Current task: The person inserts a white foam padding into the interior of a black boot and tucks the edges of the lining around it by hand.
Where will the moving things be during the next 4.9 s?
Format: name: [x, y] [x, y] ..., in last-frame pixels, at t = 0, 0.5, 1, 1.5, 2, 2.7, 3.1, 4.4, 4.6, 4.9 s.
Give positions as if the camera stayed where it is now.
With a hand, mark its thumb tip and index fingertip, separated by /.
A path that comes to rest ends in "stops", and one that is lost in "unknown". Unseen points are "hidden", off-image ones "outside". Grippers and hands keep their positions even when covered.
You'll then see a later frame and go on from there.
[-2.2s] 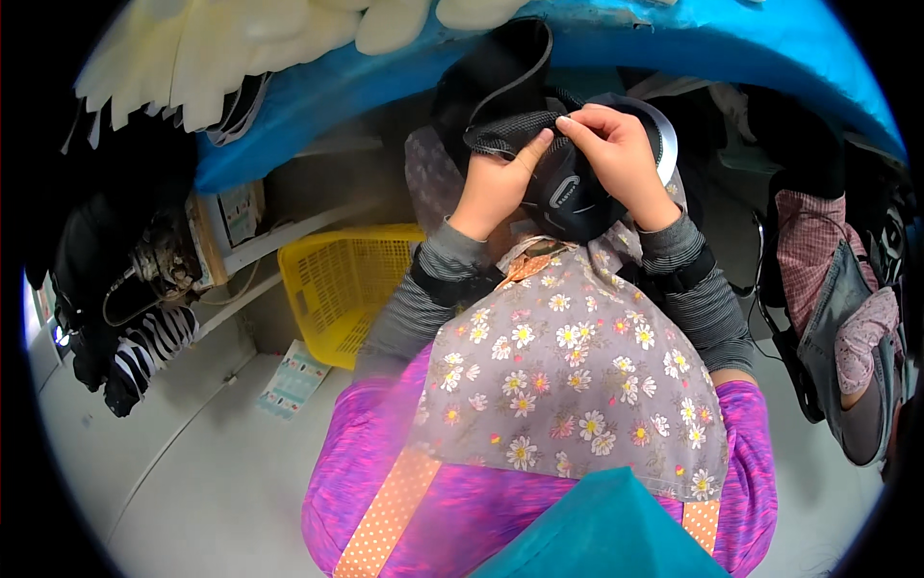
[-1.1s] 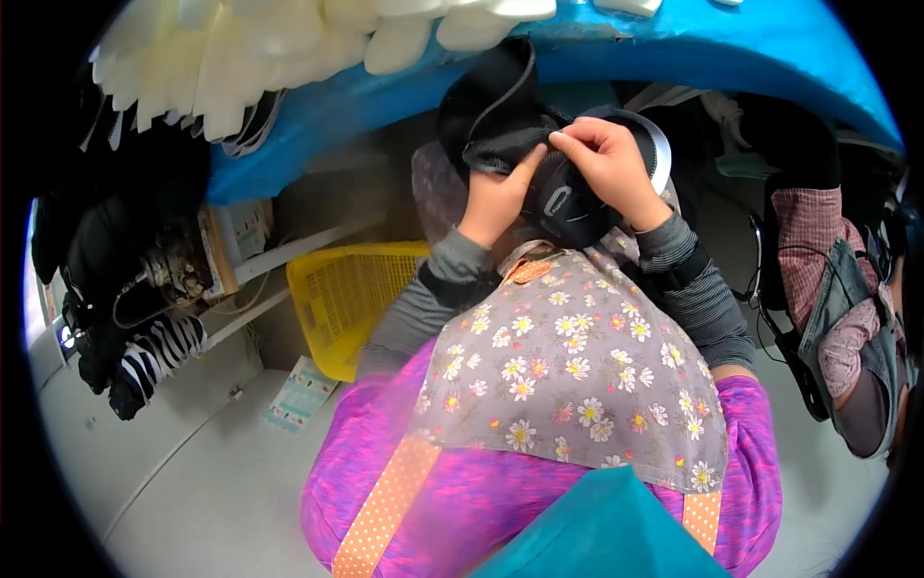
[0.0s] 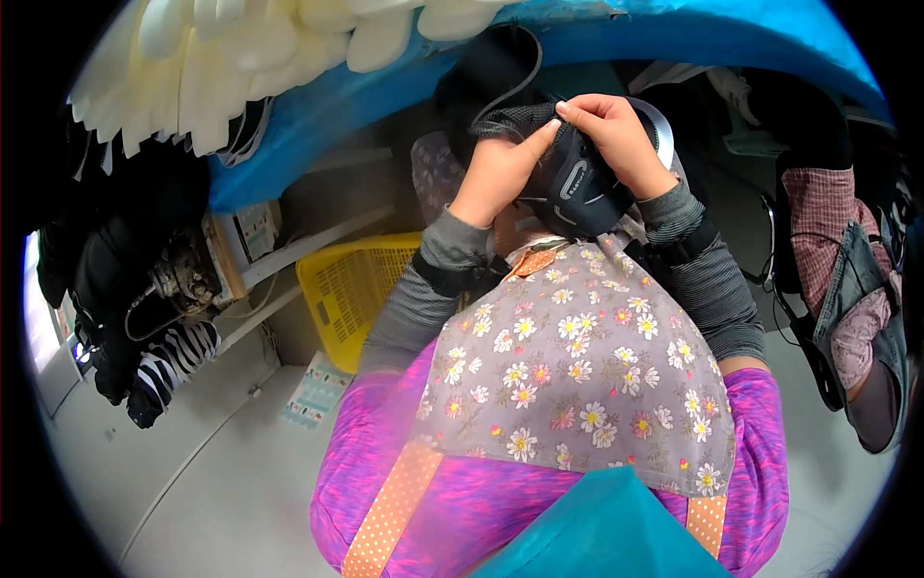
left hand: [554, 126]/[557, 121] [538, 123]/[551, 128] [539, 161]/[545, 151] [497, 192]/[481, 198] [486, 200]/[484, 177] [534, 76]/[518, 91] [537, 99]/[532, 103] [533, 92]/[525, 99] [534, 105]/[528, 104] [546, 106]/[540, 112]
right hand: [559, 109]/[553, 118] [667, 114]/[668, 103] [616, 159]/[584, 151] [614, 162]/[591, 141] [624, 188]/[589, 169] [603, 178]/[586, 149] [597, 179]/[582, 149] [601, 184]/[577, 155] stops

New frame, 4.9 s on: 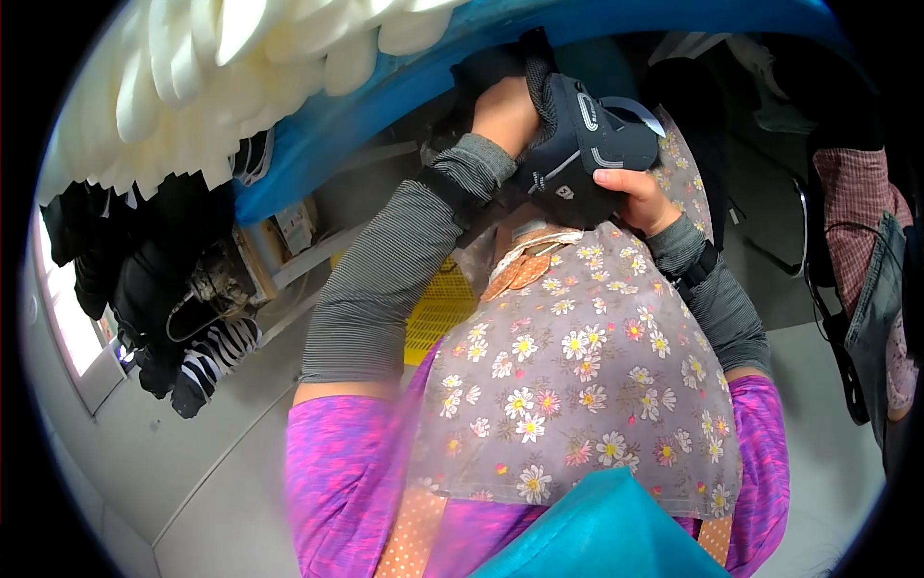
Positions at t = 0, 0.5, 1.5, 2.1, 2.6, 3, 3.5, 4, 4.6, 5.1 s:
left hand: [542, 98]/[538, 103] [514, 96]/[509, 101] [518, 90]/[517, 93] [503, 70]/[511, 85] [491, 82]/[469, 90] [532, 69]/[517, 74] [541, 96]/[534, 94] [544, 106]/[541, 104] [533, 94]/[526, 97] [533, 95]/[534, 92]
right hand: [597, 176]/[572, 150] [594, 169]/[568, 146] [598, 164]/[572, 141] [581, 194]/[573, 161] [589, 194]/[573, 157] [596, 183]/[573, 151] [596, 179]/[576, 160] [597, 184]/[570, 163] [597, 177]/[573, 153] [593, 177]/[571, 157]

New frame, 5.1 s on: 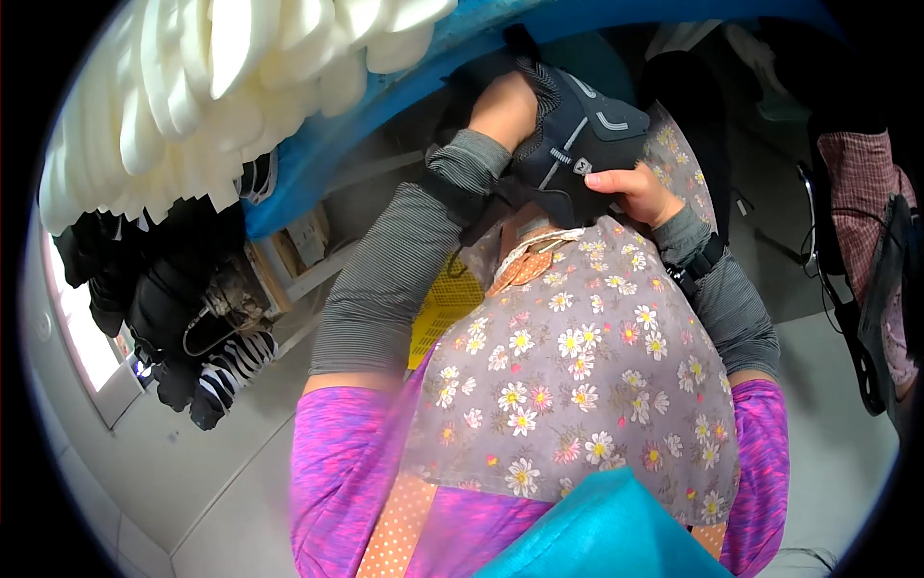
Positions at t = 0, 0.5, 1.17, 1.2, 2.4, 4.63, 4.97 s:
black boot with mesh lining: [573, 127] [575, 132] [576, 125] [574, 127] [539, 139] [570, 126] [570, 123]
left hand: [528, 100]/[529, 96] [531, 112]/[532, 103] [530, 90]/[525, 93] [530, 93]/[525, 95] [456, 142]/[461, 135] [533, 68]/[530, 79] [525, 57]/[514, 88]
right hand: [589, 178]/[568, 159] [592, 185]/[568, 155] [601, 169]/[577, 139] [601, 170]/[576, 140] [595, 174]/[582, 155] unknown

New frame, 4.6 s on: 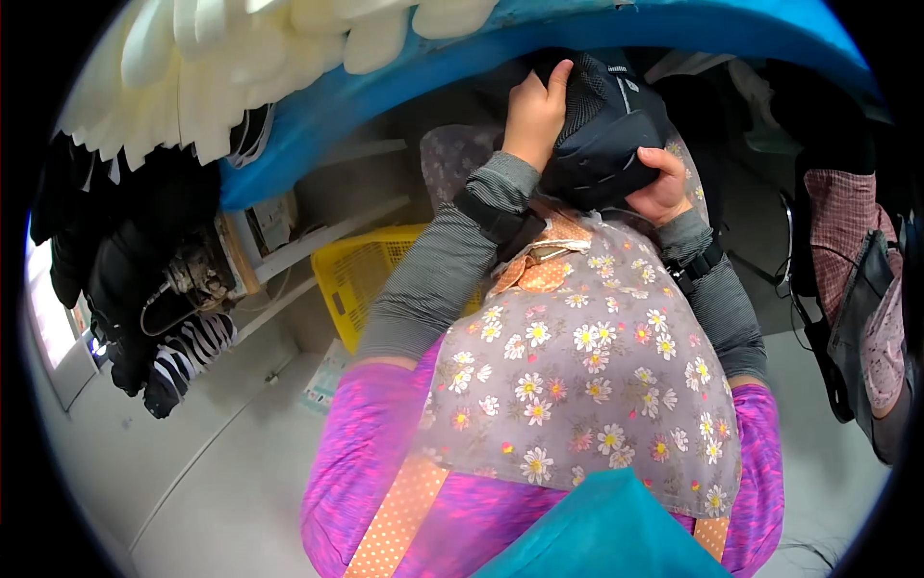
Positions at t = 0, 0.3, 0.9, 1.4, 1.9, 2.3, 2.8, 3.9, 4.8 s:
left hand: [570, 65]/[558, 76] [574, 52]/[548, 80] [579, 63]/[562, 78] [585, 59]/[550, 75] [570, 62]/[558, 78] [571, 58]/[543, 82] [563, 61]/[552, 85] [558, 71]/[545, 95] [553, 58]/[533, 84]

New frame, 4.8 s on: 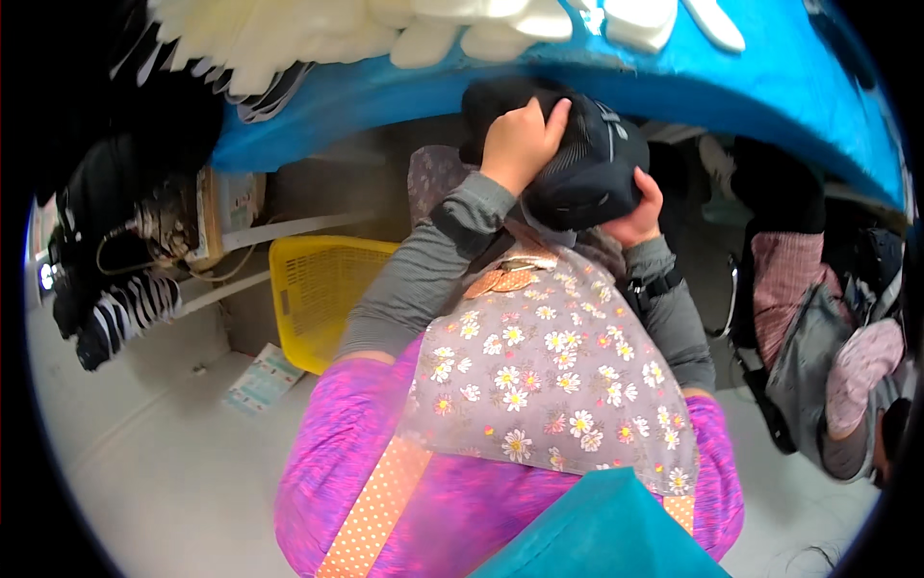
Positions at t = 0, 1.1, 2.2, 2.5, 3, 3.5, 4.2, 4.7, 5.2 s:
black boot with mesh lining: [580, 156] [628, 203] [621, 198] [619, 187] [659, 144] [676, 145] [695, 183] [620, 219] [667, 222]
left hand: [561, 102]/[537, 121] [638, 115]/[615, 108] [573, 120]/[583, 91] [558, 65]/[526, 35] [624, 266]/[573, 122] [637, 281]/[604, 149] [616, 299]/[604, 239] [536, 314]/[546, 284] [596, 158]/[613, 73]
right hand: [639, 168]/[598, 157] [606, 260]/[576, 201] [578, 254]/[549, 205] [570, 234]/[542, 176] [579, 178]/[564, 113] [585, 198]/[571, 129] [527, 17]/outside [619, 189]/[616, 124] [622, 195]/[622, 134]

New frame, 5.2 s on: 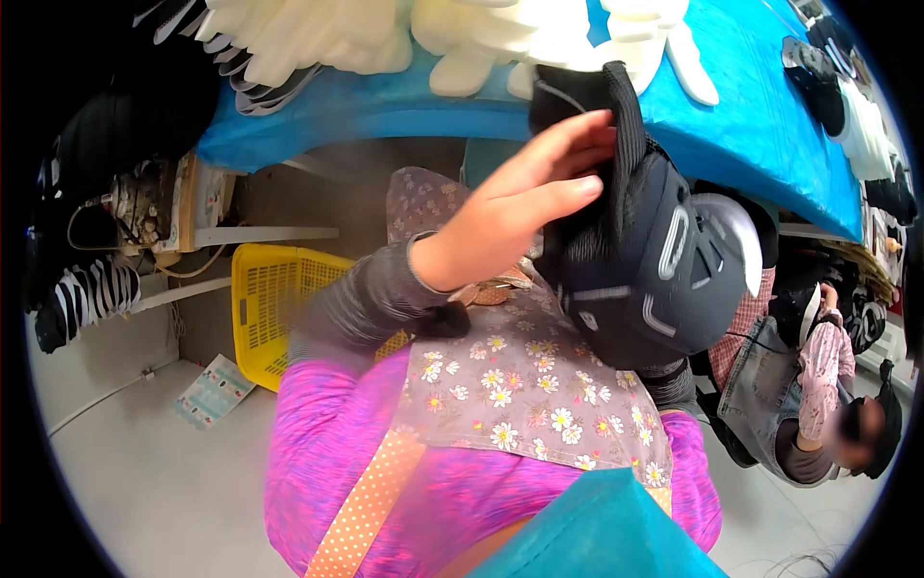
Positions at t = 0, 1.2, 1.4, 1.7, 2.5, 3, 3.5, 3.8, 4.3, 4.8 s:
black boot with mesh lining: [642, 243] [607, 260] [609, 255] [595, 244] [590, 254] [590, 249] [592, 254] [592, 250] [600, 260] [601, 267]
left hand: [595, 182]/[610, 115] [576, 201]/[586, 170] [580, 187]/[582, 168] [572, 185]/[566, 170] [581, 190]/[555, 180] [575, 188]/[548, 184] [570, 186]/[555, 185] [561, 181]/[531, 144] [564, 302]/[561, 257] [565, 319]/[569, 277]
right hand: [601, 221]/[604, 169] [590, 229]/[590, 181] [598, 239]/[598, 190] [593, 237]/[590, 190] [589, 247]/[586, 200] [589, 274]/[588, 226] [588, 278]/[587, 232] [580, 279]/[580, 234] [598, 278]/[598, 247] [576, 305]/[589, 252]

